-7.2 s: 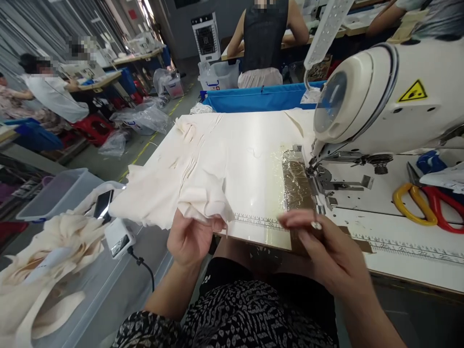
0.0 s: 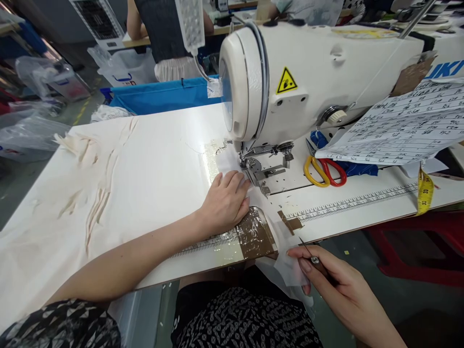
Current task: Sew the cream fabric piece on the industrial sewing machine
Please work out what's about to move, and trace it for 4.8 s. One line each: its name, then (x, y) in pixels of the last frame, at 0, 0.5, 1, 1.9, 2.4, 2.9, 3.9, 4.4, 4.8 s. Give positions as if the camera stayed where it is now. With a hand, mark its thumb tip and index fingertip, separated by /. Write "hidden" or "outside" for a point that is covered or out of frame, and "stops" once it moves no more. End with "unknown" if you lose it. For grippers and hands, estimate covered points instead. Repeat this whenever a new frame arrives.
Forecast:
cream fabric piece: (268, 215) (266, 221) (264, 223) (259, 213) (256, 205) (272, 242) (238, 181) stops
wooden-handled awl: (315, 261) (294, 249) (292, 253) (297, 249) (300, 251) (319, 232) (258, 193) (258, 190) (256, 189)
left hand: (249, 197)/(250, 183) (243, 191)/(247, 180) (242, 190)/(245, 179) (244, 196)/(249, 182) (244, 192)/(247, 179) (240, 177)/(244, 177) (243, 172)/(241, 177) stops
right hand: (302, 260)/(288, 254) (282, 251)/(267, 240) (282, 251)/(269, 245) (286, 247)/(274, 242) (289, 251)/(276, 242) (291, 238)/(268, 231) (264, 198)/(258, 189) (263, 196)/(256, 187) (261, 195)/(255, 187)

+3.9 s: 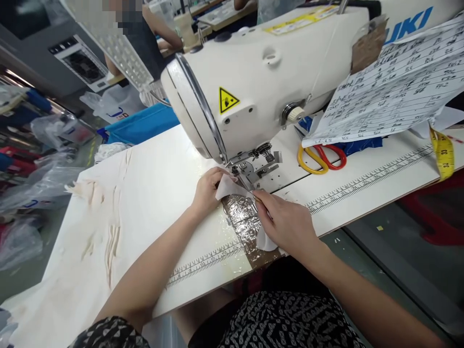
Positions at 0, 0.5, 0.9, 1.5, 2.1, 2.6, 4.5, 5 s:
cream fabric piece: (232, 189) (231, 188) (231, 188) (232, 191) (238, 196) (274, 234) (275, 236) (274, 243)
wooden-handled awl: (254, 197) (253, 194) (252, 194) (252, 194) (257, 201) (309, 271) (302, 232) (297, 234)
left hand: (235, 180)/(235, 184) (234, 180)/(234, 184) (232, 180)/(234, 183) (230, 179)/(230, 181) (235, 185)/(237, 185) (236, 192)/(240, 184) (238, 202)/(249, 188) (235, 195)/(242, 184)
right hand: (260, 201)/(254, 192) (258, 200)/(252, 191) (256, 199)/(251, 190) (256, 201)/(251, 191) (265, 206)/(258, 197) (307, 276)/(292, 271) (292, 248)/(286, 233) (289, 242)/(279, 230)

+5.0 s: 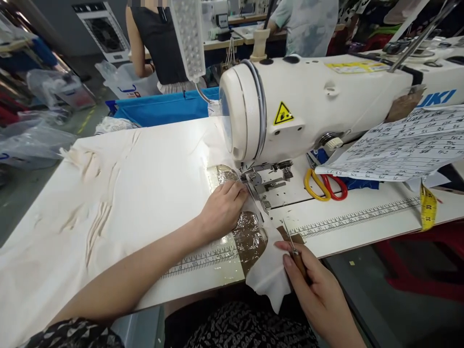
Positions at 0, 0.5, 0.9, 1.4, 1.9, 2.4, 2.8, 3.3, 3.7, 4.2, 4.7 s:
cream fabric piece: (270, 256) (270, 252) (265, 241) (256, 237) (248, 229) (249, 226) (244, 212) (242, 211) stops
wooden-handled awl: (294, 252) (284, 237) (277, 226) (265, 214) (268, 219) (269, 226) (261, 204) (260, 203) stops
left hand: (240, 200)/(248, 192) (239, 198)/(248, 196) (239, 198)/(250, 197) (238, 196)/(246, 190) (242, 196)/(245, 190) (241, 183)/(240, 185) stops
right hand: (286, 258)/(276, 244) (279, 244)/(271, 233) (278, 230)/(269, 220) (270, 217)/(260, 208) (259, 224)/(251, 214) (265, 235)/(253, 225) (264, 208)/(258, 200) stops

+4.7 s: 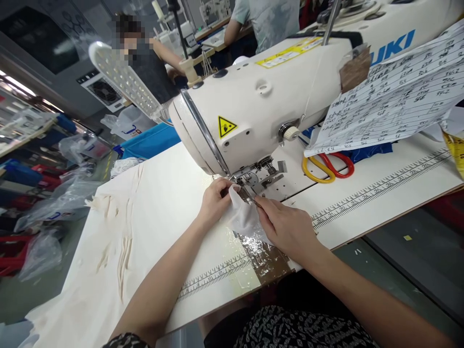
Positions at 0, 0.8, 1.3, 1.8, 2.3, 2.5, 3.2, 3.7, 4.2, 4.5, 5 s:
cream fabric piece: (244, 215) (244, 217) (245, 218) (262, 240) (270, 245) (270, 243) (267, 239) (263, 233) (255, 224) (252, 226) (255, 217)
wooden-handled awl: (257, 204) (256, 204) (255, 203) (287, 244) (299, 250) (296, 248) (283, 234) (274, 229) (266, 219) (267, 225) (297, 216)
left hand: (237, 188)/(237, 191) (229, 193)/(233, 190) (230, 191)/(233, 192) (235, 203)/(245, 198) (242, 212)/(249, 196) (243, 211)/(248, 194) (250, 218)/(251, 197) (250, 219)/(250, 200) (243, 207)/(243, 191) (241, 207)/(244, 193) (253, 217)/(252, 199)
right hand: (261, 208)/(256, 200) (261, 209)/(255, 199) (260, 209)/(256, 200) (290, 244)/(278, 239) (304, 257)/(296, 254) (302, 254)/(293, 251) (291, 240)/(285, 237) (283, 232)/(276, 232) (273, 225)/(267, 224) (273, 233)/(269, 233) (297, 225)/(296, 224)

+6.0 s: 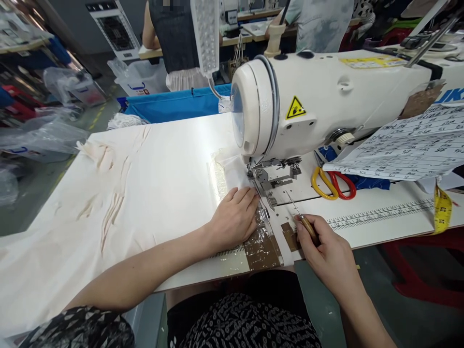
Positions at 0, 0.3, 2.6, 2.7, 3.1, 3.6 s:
cream fabric piece: (238, 179) (235, 175) (193, 144) (147, 196) (123, 316) (130, 248)
wooden-handled awl: (302, 219) (302, 217) hidden hidden (207, 188) (181, 174)
left hand: (257, 215)/(259, 196) (257, 210)/(258, 192) (164, 118)/(189, 118) (95, 212)/(157, 185) unknown

